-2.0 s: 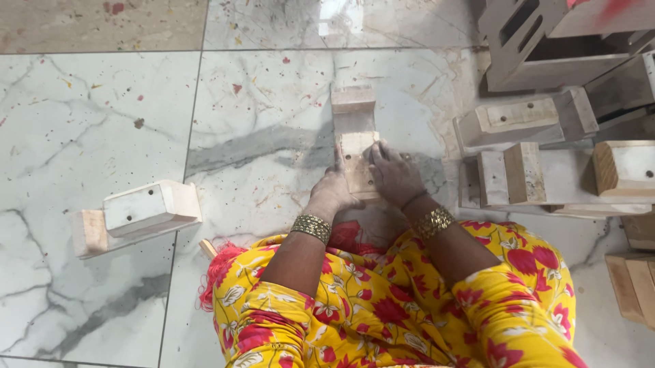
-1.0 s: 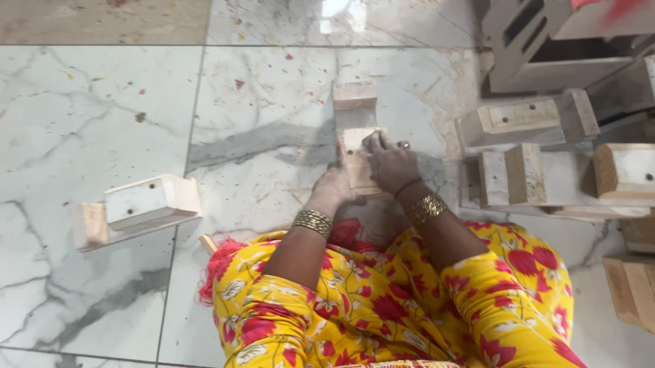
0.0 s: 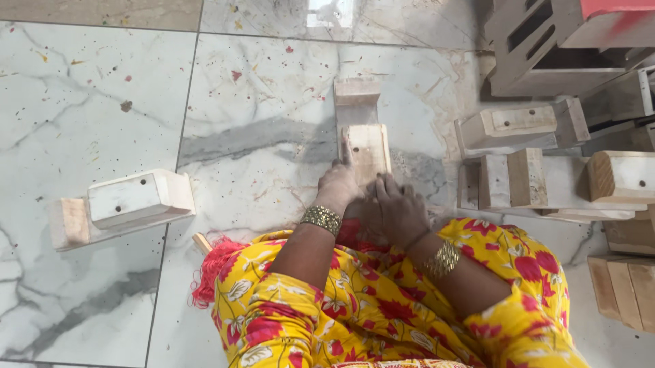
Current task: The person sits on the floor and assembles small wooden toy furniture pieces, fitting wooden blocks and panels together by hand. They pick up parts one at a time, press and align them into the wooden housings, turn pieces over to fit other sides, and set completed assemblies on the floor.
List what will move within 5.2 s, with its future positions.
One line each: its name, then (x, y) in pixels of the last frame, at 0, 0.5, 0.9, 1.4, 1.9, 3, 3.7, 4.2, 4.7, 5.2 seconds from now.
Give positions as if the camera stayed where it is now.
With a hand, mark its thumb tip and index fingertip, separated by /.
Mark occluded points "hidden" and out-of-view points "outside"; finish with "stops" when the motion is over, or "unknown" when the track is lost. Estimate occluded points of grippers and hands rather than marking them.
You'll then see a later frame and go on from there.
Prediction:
wooden base plank with two blocks: (361, 139) (362, 132) (359, 127) (369, 143) (365, 136) (378, 144) (364, 147) (355, 151) stops
small gray sandpaper piece: hidden hidden (364, 127) (374, 177) (360, 144) hidden hidden hidden hidden hidden
left hand: (370, 198)/(337, 136) (367, 197)/(344, 153) (365, 197)/(342, 135) (371, 189)/(348, 136) (355, 156)/(345, 117) (378, 161)/(361, 138) (363, 206)/(348, 141) (357, 219)/(338, 143) (363, 211)/(337, 149) (363, 206)/(337, 146)
right hand: (373, 203)/(377, 182) (369, 176)/(373, 156) (363, 135)/(369, 117) (374, 194)/(377, 171) (362, 156)/(370, 142) (387, 199)/(379, 186) (386, 144)/(389, 143) (367, 146)/(394, 133) (373, 165)/(363, 156) (379, 156)/(362, 158)

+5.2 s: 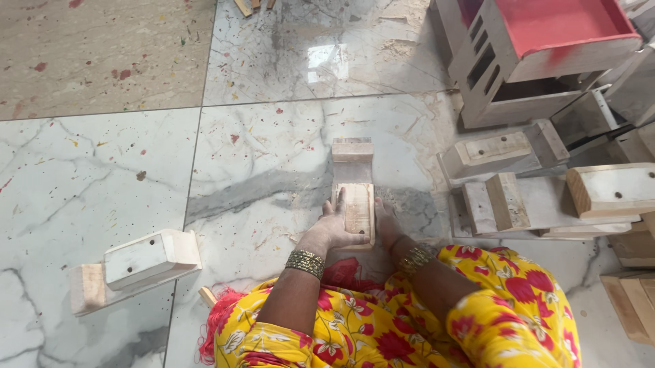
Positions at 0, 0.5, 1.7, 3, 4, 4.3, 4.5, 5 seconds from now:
wooden base plank with two blocks: (354, 193) (353, 193) (353, 191) (365, 196) (362, 188) (365, 189) (367, 187) (373, 186)
left hand: (366, 244)/(336, 189) (363, 243)/(336, 185) (363, 247)/(334, 185) (373, 257)/(343, 186) (374, 250)/(351, 187) (360, 211)/(334, 189) (352, 181)/(325, 174) (359, 172)/(337, 164)
right hand: (376, 194)/(360, 197) (374, 211)/(360, 218) (378, 199)/(356, 195) (372, 234)/(377, 203) (364, 206)/(368, 185) (349, 255)/(356, 224) (348, 218)/(349, 192) (358, 221)/(356, 193)

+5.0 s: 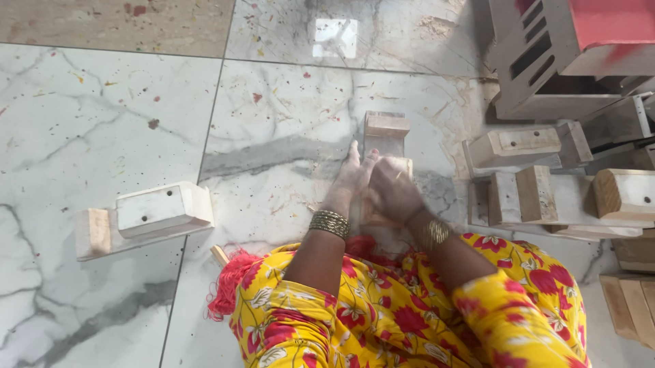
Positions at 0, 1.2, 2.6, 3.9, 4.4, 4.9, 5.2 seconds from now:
wooden base plank with two blocks: (387, 166) (379, 172) (328, 185) stops
left hand: (376, 149)/(352, 139) (398, 190)/(353, 166) (356, 219)/(347, 158) (348, 221)/(361, 164) (349, 218)/(358, 163) (351, 211)/(359, 159) (352, 211)/(353, 159)
right hand: (368, 199)/(369, 170) (403, 175)/(383, 171) (377, 232)/(383, 197) (380, 241)/(380, 207) (380, 239)/(379, 206) (374, 239)/(376, 204) (378, 225)/(378, 192)

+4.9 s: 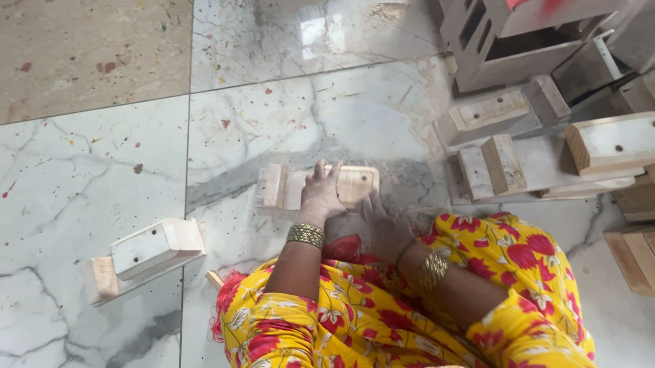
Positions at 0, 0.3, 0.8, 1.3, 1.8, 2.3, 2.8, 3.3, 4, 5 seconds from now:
wooden base plank with two blocks: (319, 188) (318, 188) (317, 188) (318, 188) (319, 186) (315, 187) (311, 188) (310, 201) (312, 198) (306, 197)
small gray sandpaper piece: hidden hidden hidden hidden hidden (369, 172) (362, 168) (367, 185) (373, 178) hidden
left hand: (343, 212)/(341, 160) (344, 212)/(335, 161) (345, 213)/(334, 160) (343, 218)/(339, 162) (346, 224)/(347, 164) (349, 212)/(340, 159) (346, 210)/(333, 158) (343, 226)/(329, 168) (347, 224)/(338, 166) (339, 222)/(330, 165)
right hand: (372, 236)/(366, 201) (373, 221)/(367, 188) (382, 211)/(371, 186) (377, 226)/(367, 200) (374, 229)/(365, 199) (365, 185)/(364, 163) (362, 175)/(362, 162) (365, 194)/(361, 183) (374, 170)/(358, 167) (358, 174)/(351, 177)

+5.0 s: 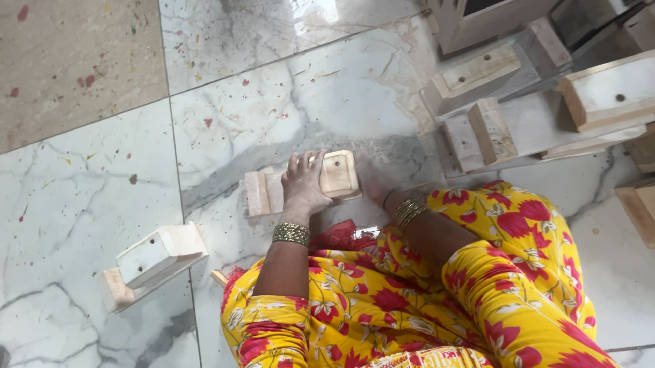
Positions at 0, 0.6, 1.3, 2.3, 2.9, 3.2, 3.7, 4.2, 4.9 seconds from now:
wooden base plank with two blocks: (302, 185) (302, 180) (307, 173) (318, 171) (322, 169) (321, 167) (323, 165) (329, 160) (328, 156)
small gray sandpaper piece: hidden (389, 125) (369, 151) (361, 160) (380, 151) (349, 160) (364, 157) (396, 141) (401, 133)
left hand: (339, 206)/(322, 149) (337, 199)/(316, 148) (341, 198)/(334, 166) (368, 187)/(328, 161) (366, 195)/(330, 159) (358, 189)/(341, 165) (362, 188)/(329, 158) (292, 190)/(266, 168) (274, 150)/(266, 141)
right hand: (353, 155)/(347, 158) (393, 140)/(392, 120) (363, 151)/(361, 140) (368, 168)/(358, 158) (387, 157)/(380, 144) (352, 172)/(341, 162) (361, 171)/(352, 160) (396, 147)/(397, 128) (397, 132)/(395, 118)

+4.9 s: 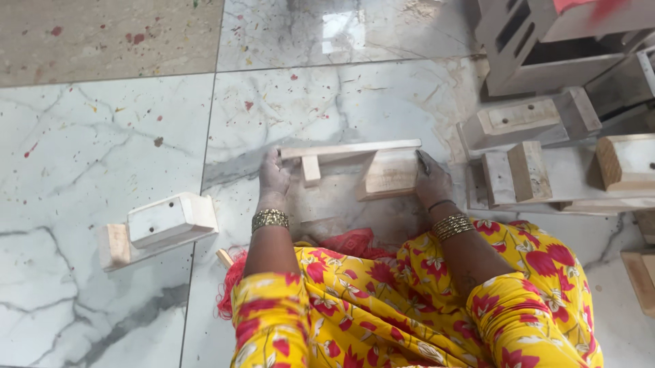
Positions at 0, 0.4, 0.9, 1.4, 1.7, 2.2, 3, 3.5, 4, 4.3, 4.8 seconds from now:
wooden base plank with two blocks: (351, 167) (331, 186) (328, 181) (328, 176) (324, 173) (319, 181) (318, 172) (321, 167) (322, 166) (327, 166) (332, 166)
small gray sandpaper piece: (423, 162) (370, 187) (364, 191) (374, 194) (360, 199) (348, 203) (352, 197) (349, 197) (345, 198) (343, 198) (340, 207)
left hand: (304, 148)/(297, 138) (321, 172)/(304, 158) (313, 163)/(294, 147) (307, 156)/(288, 141) (310, 156)/(291, 133) (301, 181)/(292, 131) (306, 163)/(283, 113) (309, 159)/(297, 114) (313, 160)/(307, 114) (314, 161)/(313, 116) (325, 166)/(319, 126)
right hand: (419, 159)/(419, 147) (371, 188)/(365, 176) (362, 190)/(358, 176) (381, 205)/(371, 193) (370, 201)/(357, 187) (363, 226)/(348, 202) (351, 218)/(352, 192) (338, 202)/(349, 159) (341, 182)/(350, 141) (346, 216)/(344, 185) (340, 222)/(334, 195)

